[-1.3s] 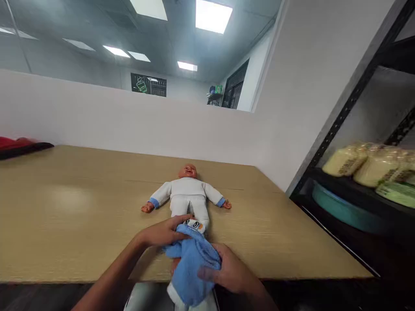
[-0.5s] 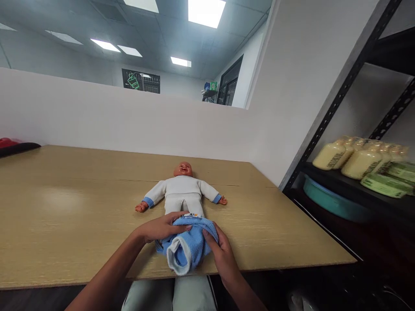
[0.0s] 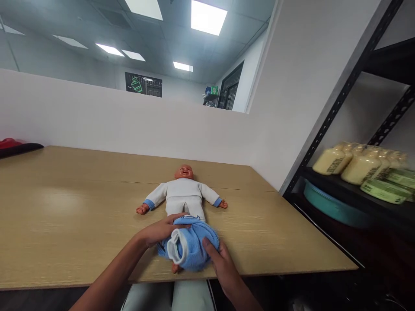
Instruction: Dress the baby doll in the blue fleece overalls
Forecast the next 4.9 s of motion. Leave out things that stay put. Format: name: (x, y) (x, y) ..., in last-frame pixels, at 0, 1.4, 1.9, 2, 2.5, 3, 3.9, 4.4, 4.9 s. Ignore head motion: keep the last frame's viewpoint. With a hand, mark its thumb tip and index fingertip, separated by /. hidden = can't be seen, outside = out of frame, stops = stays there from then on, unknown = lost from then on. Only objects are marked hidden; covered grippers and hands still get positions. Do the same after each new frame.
blue fleece overalls: (193, 242) (201, 251) (196, 247) (196, 247) (193, 236) (188, 228) (184, 222) (179, 208) (178, 207)
left hand: (192, 229)/(196, 220) (196, 252)/(196, 239) (187, 247)/(191, 224) (186, 251)/(192, 224) (187, 250)/(195, 220) (189, 233)/(190, 211) (168, 207)/(164, 211) (168, 191)/(168, 194) (167, 193)/(171, 190)
right hand: (203, 239)/(195, 236) (205, 257)/(206, 244) (201, 267)/(199, 245) (203, 269)/(200, 246) (206, 238)/(204, 231) (207, 233)/(201, 220) (198, 198)/(199, 202) (191, 188)/(190, 186) (192, 193)/(193, 191)

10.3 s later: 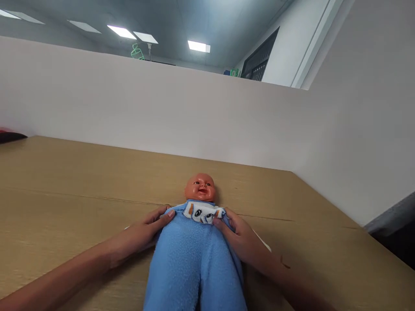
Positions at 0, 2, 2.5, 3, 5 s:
blue fleece overalls: (196, 257) (201, 266) (196, 264) hidden (186, 273)
baby doll: (198, 235) (201, 244) (196, 241) (192, 244) (188, 247)
left hand: (173, 215)/(178, 212) (165, 251)/(167, 250) (156, 229)/(172, 233) unknown

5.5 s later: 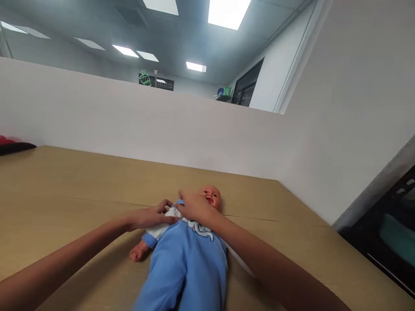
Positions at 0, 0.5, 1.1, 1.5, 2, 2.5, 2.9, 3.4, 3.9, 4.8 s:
blue fleece overalls: (187, 263) (186, 258) (186, 261) (184, 262) (184, 268) (188, 262) (195, 264) (191, 258) (188, 250) (187, 254)
baby doll: (193, 242) (192, 236) (191, 237) (191, 237) (195, 238) (194, 237) (199, 235) (191, 235) (194, 231) (190, 233)
left hand: (180, 218)/(177, 210) (157, 218)/(158, 217) (162, 222)/(161, 216) (167, 217)/(169, 205) (221, 241)/(223, 236) (222, 244)/(231, 243) (225, 242)/(233, 249) (223, 239)/(228, 237) (227, 231)/(227, 226) (224, 215)/(219, 217)
right hand: (177, 204)/(180, 200) (188, 203)/(189, 201) (220, 238)/(218, 229) (252, 269)/(249, 235) (259, 259)/(257, 248) (256, 287)/(250, 253) (241, 249)/(242, 223) (214, 258)/(215, 241) (227, 244)/(223, 239) (227, 227)/(227, 226)

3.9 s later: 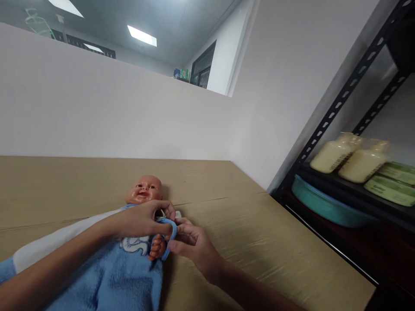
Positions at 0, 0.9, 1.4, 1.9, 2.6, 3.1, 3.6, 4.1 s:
blue fleece overalls: (118, 272) (124, 273) (125, 274) (124, 276) (130, 270) (131, 270) (139, 267) (132, 278)
baby doll: (125, 245) (129, 244) (131, 244) (130, 243) (137, 241) stops
left hand: (170, 231)/(173, 223) (170, 211)/(166, 214) (167, 208)/(164, 208) (158, 205)/(158, 206) (133, 216)/(137, 205) (88, 260)/(93, 263) (97, 250)/(103, 246) (184, 239)/(181, 220)
right hand: (168, 248)/(165, 242) (176, 222)/(178, 220) (168, 210)/(165, 214) (158, 215)/(159, 213) (190, 227)/(181, 209) (171, 234)/(174, 240) (181, 225)/(180, 227) (196, 235)/(195, 236)

